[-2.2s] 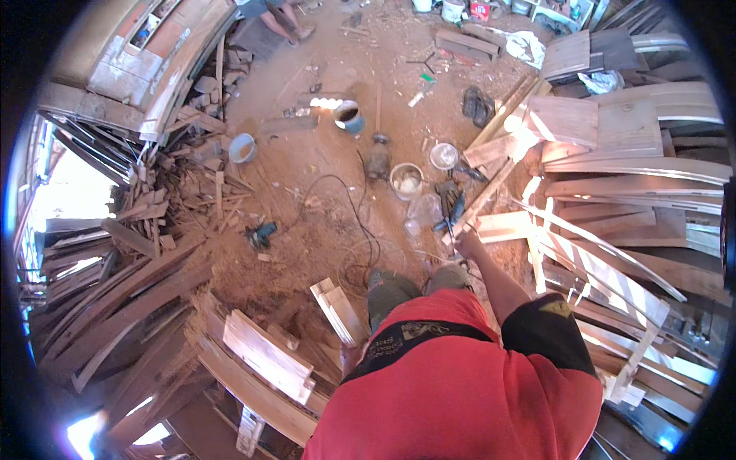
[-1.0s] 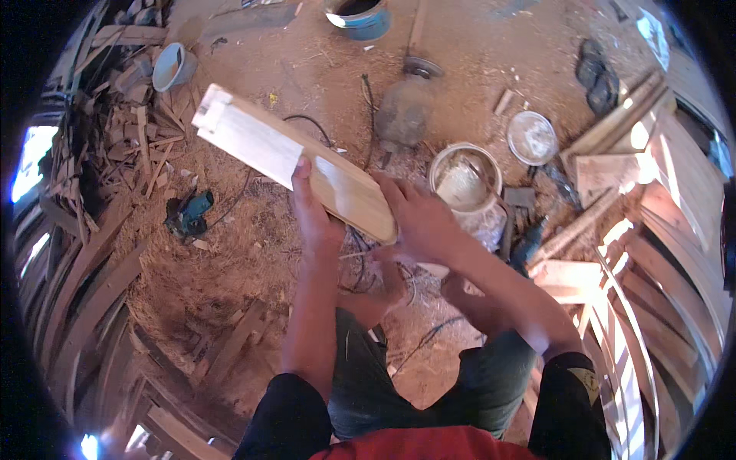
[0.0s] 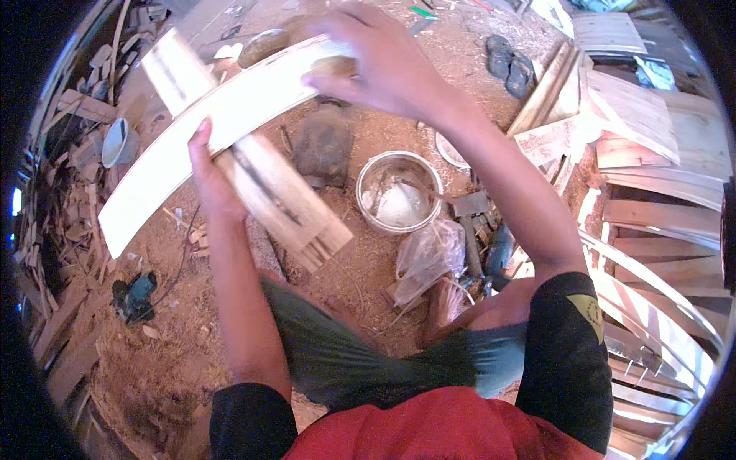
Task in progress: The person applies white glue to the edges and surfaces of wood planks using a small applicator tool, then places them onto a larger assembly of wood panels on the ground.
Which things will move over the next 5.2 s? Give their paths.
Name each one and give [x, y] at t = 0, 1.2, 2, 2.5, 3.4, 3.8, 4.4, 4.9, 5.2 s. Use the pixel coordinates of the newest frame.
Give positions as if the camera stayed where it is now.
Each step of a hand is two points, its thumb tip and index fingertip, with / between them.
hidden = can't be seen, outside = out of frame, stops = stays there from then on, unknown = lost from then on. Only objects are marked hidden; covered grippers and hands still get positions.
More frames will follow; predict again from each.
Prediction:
bunch of pale wood planks: [224, 132] [210, 173] [219, 169] [213, 169] [246, 141] [238, 144] [217, 160] [202, 166] [207, 161]
thin wooden glue applicator stick: [421, 189] [423, 177] [424, 182] [426, 174] [425, 46] [417, 57] [425, 114] [418, 185] [421, 179]
left hand: [204, 121]/[223, 110] [170, 149]/[179, 142] [178, 143]/[191, 133] [176, 147]/[188, 137] [192, 146]/[219, 132] [189, 147]/[210, 129] [171, 161]/[188, 138] [167, 163]/[178, 141] [173, 158]/[184, 139]
right hand: [324, 87]/[320, 41] [416, 192]/[420, 193] [425, 183]/[429, 179] [434, 169]/[439, 161] [440, 56]/[432, 46] [433, 68]/[421, 56] [461, 111]/[450, 110] [413, 190]/[414, 189] [416, 190]/[417, 188]

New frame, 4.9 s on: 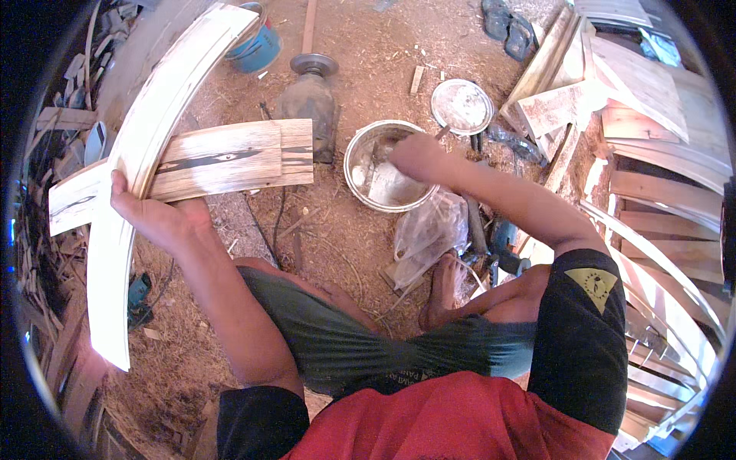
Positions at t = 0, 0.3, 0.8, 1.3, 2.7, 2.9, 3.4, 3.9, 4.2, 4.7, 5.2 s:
bunch of pale wood planks: [155, 167] [161, 160] [154, 168] [169, 160] [163, 166] [151, 169] [74, 170] [167, 109] [177, 103] [178, 97] [178, 93]
thin wooden glue applicator stick: [411, 155] [413, 149] [428, 126] [381, 93] [351, 155] [405, 98] outside [352, 5] [315, 29] [339, 31] [339, 35]
left hand: [115, 174]/[128, 144] [121, 167]/[135, 141] [115, 175]/[129, 146] [128, 170]/[143, 135] [121, 185]/[136, 149] [111, 192]/[123, 155] [117, 143]/[88, 153] [145, 131]/[121, 92] [165, 126]/[144, 79] [174, 122]/[147, 78] [167, 120]/[152, 71]
right hand: [405, 162]/[406, 160] [408, 161]/[410, 159] [446, 120]/[444, 118] [420, 92]/[412, 88] [404, 141]/[392, 131] [446, 98]/[439, 93] [484, 1]/outside [441, 16]/outside [383, 44]/[364, 27] [393, 55]/[370, 34] [395, 70]/[387, 49]

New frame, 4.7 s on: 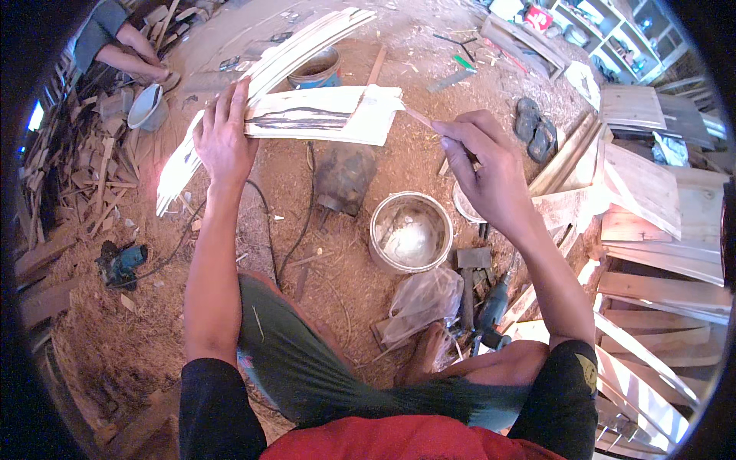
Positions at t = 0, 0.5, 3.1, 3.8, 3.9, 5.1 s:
bunch of pale wood planks: [262, 107] [267, 104] [281, 145] [291, 144] [288, 138] [314, 145]
thin wooden glue applicator stick: [420, 117] [419, 120] [439, 230] [454, 224] [477, 211] [506, 113]
left hand: [247, 127]/[246, 76] [246, 122]/[255, 73] [262, 116]/[280, 85] [259, 124]/[283, 91] [258, 128]/[283, 93] [267, 138]/[295, 103]
right hand: [451, 148]/[441, 127] [450, 160]/[449, 143] [421, 234]/[423, 235] [473, 220]/[468, 216] [506, 206]/[501, 205] [528, 124]/[519, 112]

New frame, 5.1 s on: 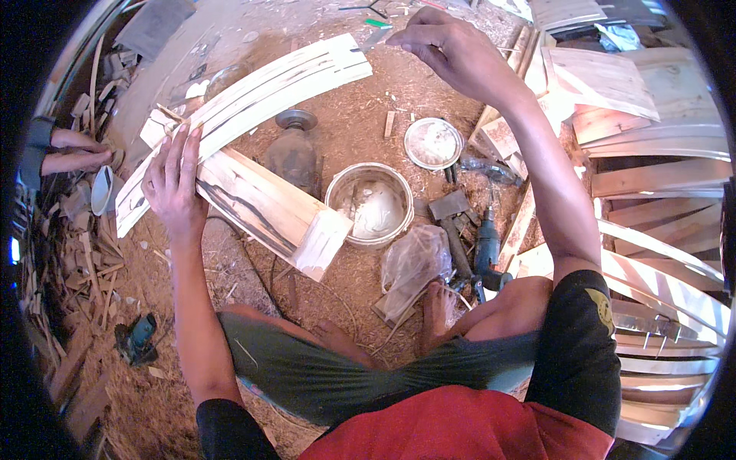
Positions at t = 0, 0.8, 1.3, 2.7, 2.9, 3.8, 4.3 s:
bunch of pale wood planks: [228, 155] [213, 143] [205, 138] [213, 145] [210, 146] [207, 148] [121, 178]
thin wooden glue applicator stick: [379, 43] [350, 120] [322, 122] [352, 76] [366, 17] outside [395, 154]
left hand: [189, 168]/[194, 129] [190, 166]/[185, 117] [184, 169]/[178, 120] [191, 168]/[189, 121] [190, 164]/[184, 123] [187, 165]/[183, 123] [116, 173]/[113, 167]
right hand: [407, 42]/[394, 35] [402, 108]/[384, 106] [361, 150]/[357, 132] [382, 67]/[371, 66] [395, 26]/[383, 20] [375, 8]/[368, 0] [381, 168]/[386, 165]

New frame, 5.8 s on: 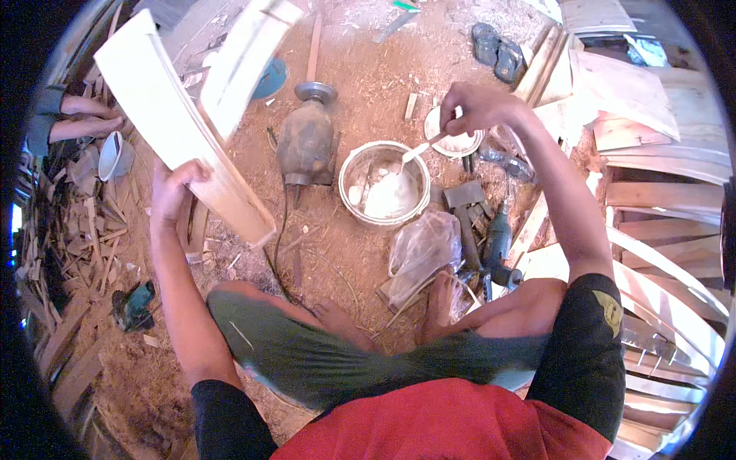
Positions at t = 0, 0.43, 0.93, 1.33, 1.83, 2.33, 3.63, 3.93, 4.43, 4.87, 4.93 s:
bunch of pale wood planks: [198, 138] [235, 121] [238, 124] [237, 123] [212, 123] [235, 130] [283, 159] [287, 162] [290, 160] [282, 151] [279, 149]
thin wooden glue applicator stick: [431, 141] [420, 24] [402, 18] [406, 34] [431, 134] [420, 159] [392, 47] [383, 25] [380, 49] [406, 49] [403, 42]
left hand: [192, 168]/[182, 146] [221, 178]/[222, 144] [227, 180]/[225, 145] [224, 178]/[225, 145] [206, 170]/[203, 142] [223, 178]/[222, 154] [258, 207]/[259, 170] [260, 209]/[263, 174] [256, 209]/[260, 168] [252, 205]/[254, 166] [251, 204]/[253, 165]
right hand: [451, 134]/[448, 131] [453, 27]/[445, 26] [427, 23]/[409, 13] [430, 41]/[415, 33] [416, 145]/[416, 142] [407, 183]/[405, 176] [425, 41]/[407, 34] [418, 26]/[397, 19] [412, 49]/[393, 41] [437, 50]/[421, 45] [430, 42]/[414, 37]

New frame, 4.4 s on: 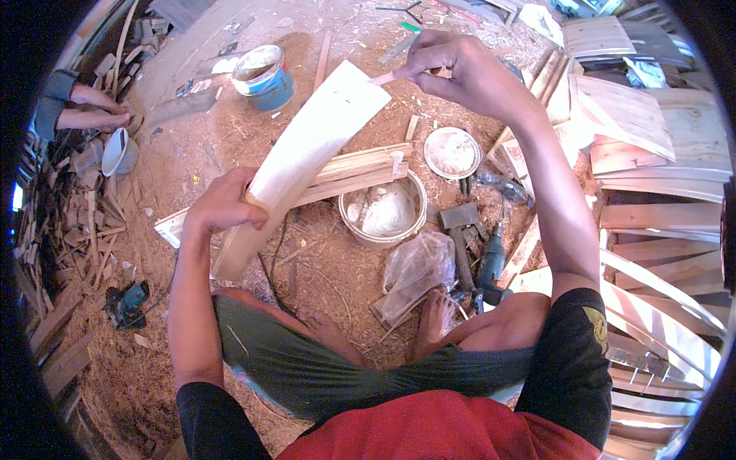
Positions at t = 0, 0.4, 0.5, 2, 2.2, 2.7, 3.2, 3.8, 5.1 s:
bunch of pale wood planks: [293, 178] [286, 169] [283, 166] [164, 155] [164, 156] [155, 167] [130, 214] [128, 207] [141, 213]
thin wooden glue applicator stick: [386, 77] [411, 79] [408, 72] [375, 60] [358, 63] [369, 68] [300, 154] [283, 178] [387, 201]
left hand: [258, 223]/[264, 184] [254, 219]/[258, 181] [253, 218]/[257, 180] [137, 186]/[140, 141] [120, 183]/[124, 136] [95, 206]/[114, 152] [81, 244]/[91, 197] [76, 260]/[85, 188] [85, 190]/[93, 182]
right hand: [416, 79]/[398, 70] [440, 81]/[425, 76] [434, 73]/[419, 68] [400, 74]/[389, 66] [381, 80]/[369, 70] [390, 86]/[378, 76] [340, 153]/[325, 141] [315, 188]/[301, 176] [391, 210]/[396, 210]

